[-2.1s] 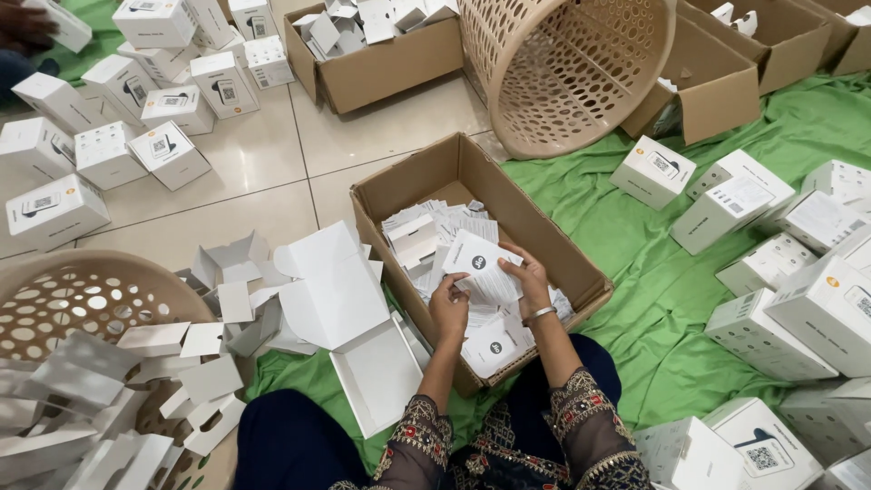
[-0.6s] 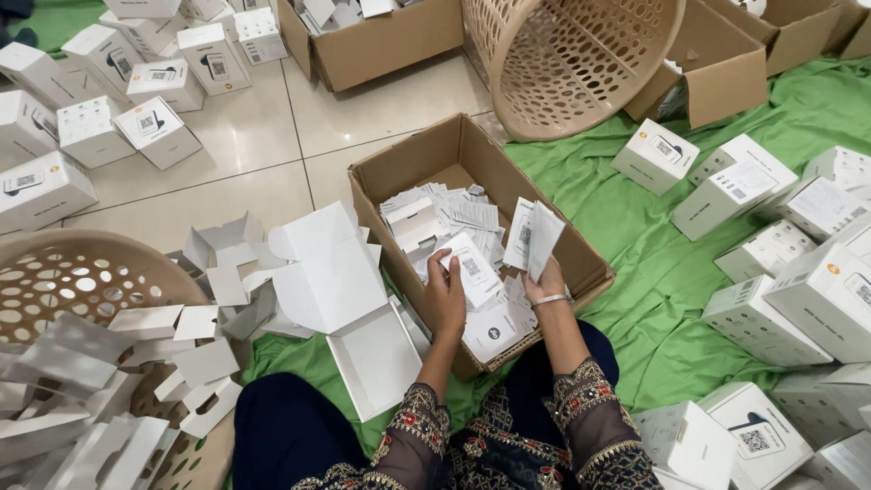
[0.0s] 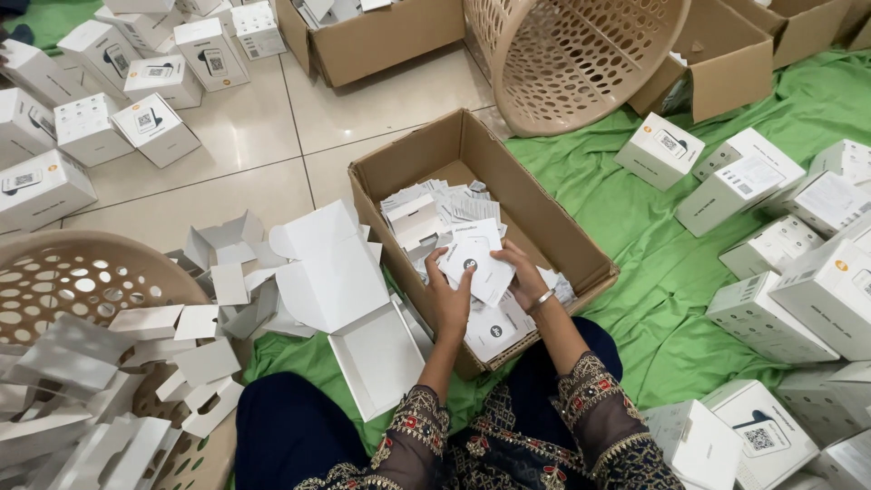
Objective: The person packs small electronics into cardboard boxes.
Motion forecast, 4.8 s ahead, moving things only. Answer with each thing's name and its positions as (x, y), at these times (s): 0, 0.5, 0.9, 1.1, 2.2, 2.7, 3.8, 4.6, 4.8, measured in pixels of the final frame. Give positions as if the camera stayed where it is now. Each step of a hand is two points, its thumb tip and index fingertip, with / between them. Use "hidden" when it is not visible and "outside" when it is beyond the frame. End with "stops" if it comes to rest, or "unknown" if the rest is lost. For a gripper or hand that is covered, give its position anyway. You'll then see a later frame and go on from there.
white product box with hinged lid: (354, 313) (354, 313) (354, 313) (354, 313) (349, 318) (388, 325) (311, 360) (307, 369) (307, 374)
bunch of white paper leaflets: (476, 263) (459, 264) (466, 268) (462, 268) (380, 376) (390, 366) (350, 406) (348, 412) (351, 417)
folded white cardboard insert: (200, 369) (200, 369) (200, 369) (200, 369) (200, 369) (200, 369) (201, 359) (192, 363) (139, 365)
left hand: (471, 269)/(446, 249) (450, 270)/(420, 241) (458, 269)/(448, 250) (455, 269)/(445, 251) (331, 353)/(322, 335) (302, 331)/(296, 319) (180, 348)/(191, 333) (182, 407)/(184, 393) (170, 409)/(162, 391)
right hand: (494, 252)/(490, 250) (496, 255)/(507, 257) (511, 259)/(514, 252) (514, 253)/(515, 249) (399, 364)/(400, 332) (435, 376)/(415, 340) (372, 397)/(358, 371) (363, 416)/(346, 397) (366, 410)/(352, 386)

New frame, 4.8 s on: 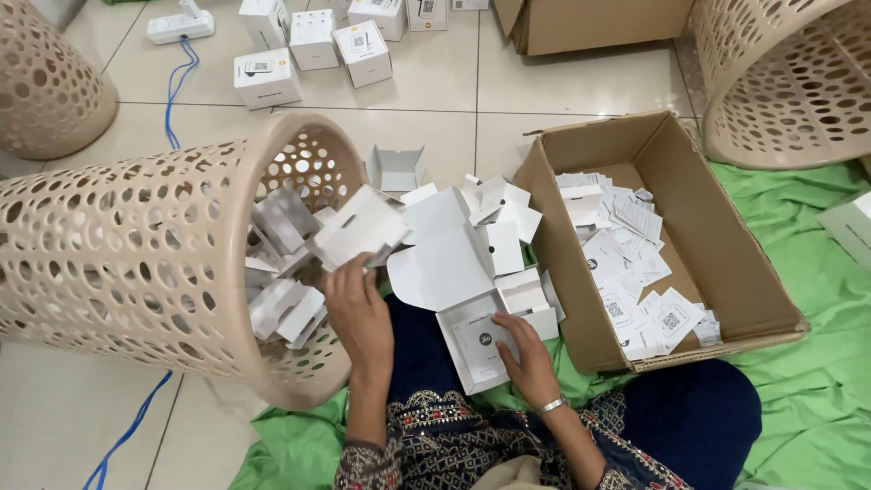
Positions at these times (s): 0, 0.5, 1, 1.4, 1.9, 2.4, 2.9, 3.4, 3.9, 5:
white product box with hinged lid: (460, 293) (452, 284) (447, 288) (448, 283) (454, 284) (458, 287) (460, 288) (479, 304) (457, 290) (458, 295)
bunch of white paper leaflets: (482, 344) (493, 363) hidden hidden hidden hidden hidden hidden hidden hidden
folded white cardboard insert: (358, 229) (474, 321) (467, 323) (468, 326) (476, 312) (486, 323) (481, 326) (497, 348) hidden hidden
folded white cardboard insert: (524, 297) (524, 297) (512, 296) (524, 278) (534, 280) (505, 232) (509, 214) stops
white cardboard insert with hole: hidden hidden hidden (546, 320) (546, 320) (546, 320) (539, 261) (543, 293) (507, 324) (501, 344)
left hand: (369, 272)/(367, 256) (465, 359)/(467, 344) (467, 359)/(467, 340) (468, 364)/(466, 350) (478, 340)/(478, 329) (477, 322)/(473, 320) (514, 377)/(528, 356) (489, 280)/(469, 250) (465, 290)/(466, 297) (456, 304)/(456, 311)
right hand: (498, 344)/(494, 318) (524, 339)/(510, 313) (521, 298)/(537, 274) (539, 268)/(547, 266) (558, 263)/(562, 260) (552, 268)/(560, 230) (560, 275)/(567, 260) (582, 275)/(560, 269) (545, 278)/(525, 261) (507, 305)/(503, 294)

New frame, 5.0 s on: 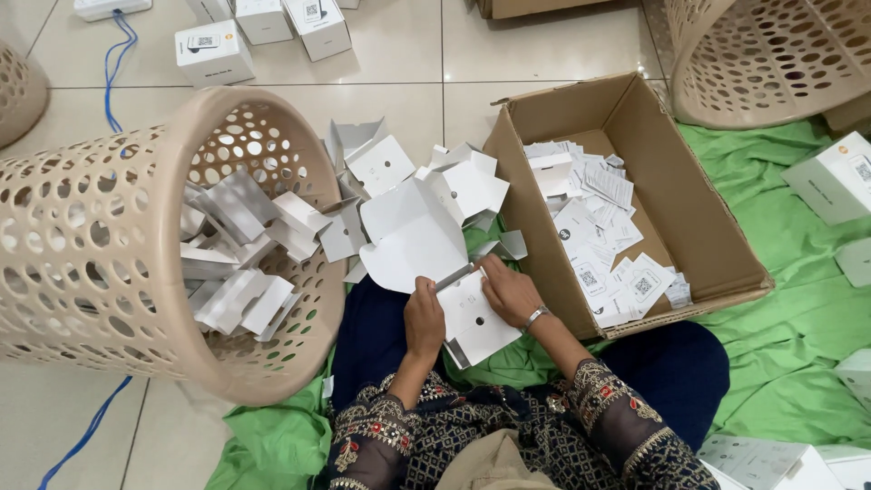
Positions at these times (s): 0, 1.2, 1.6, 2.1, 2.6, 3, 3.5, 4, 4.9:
white product box with hinged lid: (433, 272) (432, 273) (433, 272) (474, 290) (482, 317) (485, 316) (494, 318) (489, 314) (488, 310)
white cardboard insert with hole: (476, 320) (453, 300) (454, 296) (469, 307) hidden hidden hidden hidden hidden
left hand: (431, 282)/(432, 289) (402, 287)/(392, 282) (363, 265)/(376, 254) (425, 268)/(432, 251) (430, 275)/(446, 263) (439, 281)/(448, 269) (448, 286)/(431, 278) (444, 275)/(434, 263) (439, 292)/(442, 283)
right hand: (483, 280)/(479, 269) (479, 318)/(457, 272) (486, 303)/(458, 276) (515, 317)/(525, 281) (531, 299)/(520, 289) (536, 291)/(512, 299) (554, 278)/(515, 286) (533, 285)/(515, 286) (529, 286)/(513, 275)

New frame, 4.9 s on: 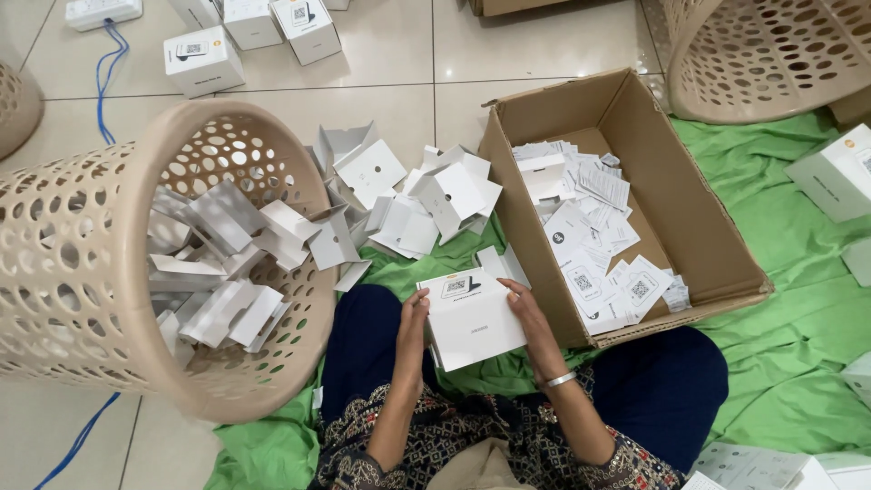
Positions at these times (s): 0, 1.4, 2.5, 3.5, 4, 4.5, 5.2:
white product box with hinged lid: (472, 318) (461, 304) (460, 323) (445, 90) (446, 88) (334, 10) (334, 10)
left hand: (422, 301)/(428, 292) (420, 307)/(413, 297) (447, 335)/(425, 313) (416, 234)/(383, 210) (414, 239)/(390, 222) (408, 231)/(394, 218) (585, 263)/(590, 248)
right hand: (512, 295)/(497, 283) (515, 313)/(506, 293) (509, 309)/(501, 312) (458, 84)/(478, 86) (460, 83)/(477, 90) (336, 88)/(333, 81) (703, 299)/(695, 283)

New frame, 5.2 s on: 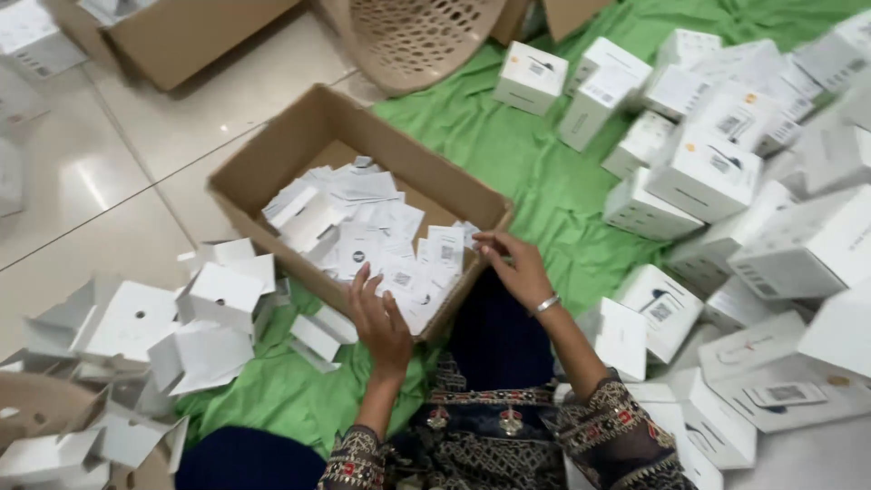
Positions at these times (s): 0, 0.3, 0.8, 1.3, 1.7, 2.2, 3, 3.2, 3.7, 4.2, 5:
white product box with hinged lid: (612, 339) (612, 339) (625, 287) (388, 358) (342, 420) (351, 378) (318, 374) (329, 357) (308, 365) (302, 355) (302, 355)
bunch of white paper leaflets: (361, 255) (361, 255) (361, 255) (361, 255) (361, 255) (361, 255) (361, 255) (361, 255) (374, 257) (379, 243) (373, 259)
left hand: (384, 292)/(380, 277) (578, 305)/(572, 282) (572, 304)/(556, 276) (365, 381)/(338, 350) (287, 443)/(279, 419) (298, 406)/(268, 396) (264, 380)/(257, 369) (256, 361)/(249, 354) (331, 317)/(302, 299) (394, 257)/(362, 248) (367, 266)/(377, 260)
right hand: (484, 250)/(474, 240) (581, 286)/(613, 259) (615, 288)/(634, 238) (431, 353)/(400, 266) (372, 400)/(351, 342) (372, 340)/(365, 328) (347, 449)/(331, 434) (398, 443)/(392, 427) (366, 241)/(363, 231) (385, 222)/(391, 204) (422, 296)/(406, 254)

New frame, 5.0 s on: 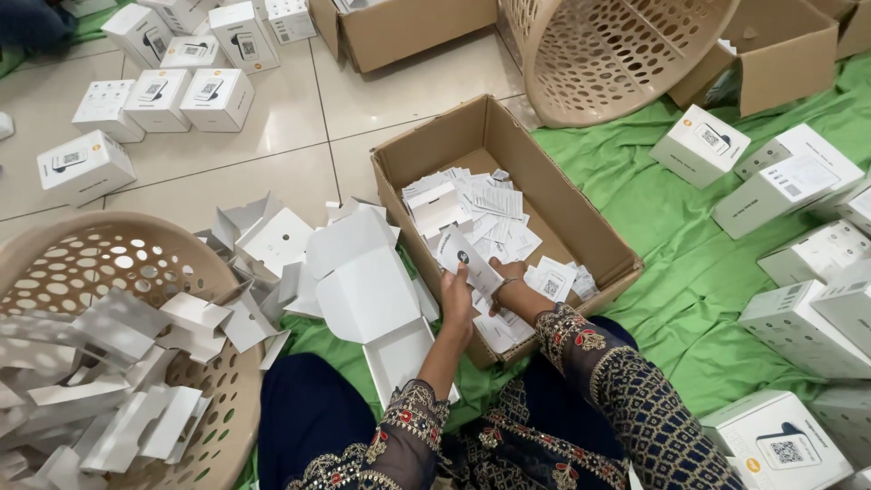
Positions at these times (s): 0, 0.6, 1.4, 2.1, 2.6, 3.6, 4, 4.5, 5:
white product box with hinged lid: (378, 308) (378, 308) (378, 308) (374, 338) (357, 342) (329, 340) (329, 340) (357, 345) (352, 349)
bunch of white paper leaflets: (467, 261) (479, 252) (476, 268) (407, 389) (399, 400) (422, 408) (422, 408) hidden hidden
folded white cardboard insert: (192, 325) (192, 325) (192, 325) (192, 325) (192, 329) (367, 352) (391, 373) (392, 381) (393, 386)
left hand: (462, 264)/(473, 263) (464, 262)/(475, 256) (461, 277)/(470, 272) (344, 366)/(340, 352) (250, 329)/(235, 322) (396, 401)/(398, 376) (387, 408)/(388, 389) (328, 336)/(330, 330) (300, 330)/(305, 303)
right hand: (494, 315)/(497, 271) (500, 205)/(489, 224) (484, 245)/(488, 241) (407, 401)/(400, 370) (374, 393)/(363, 377) (385, 366)/(403, 335) (421, 362)/(421, 320) (408, 370)/(391, 352) (394, 377)/(393, 361)

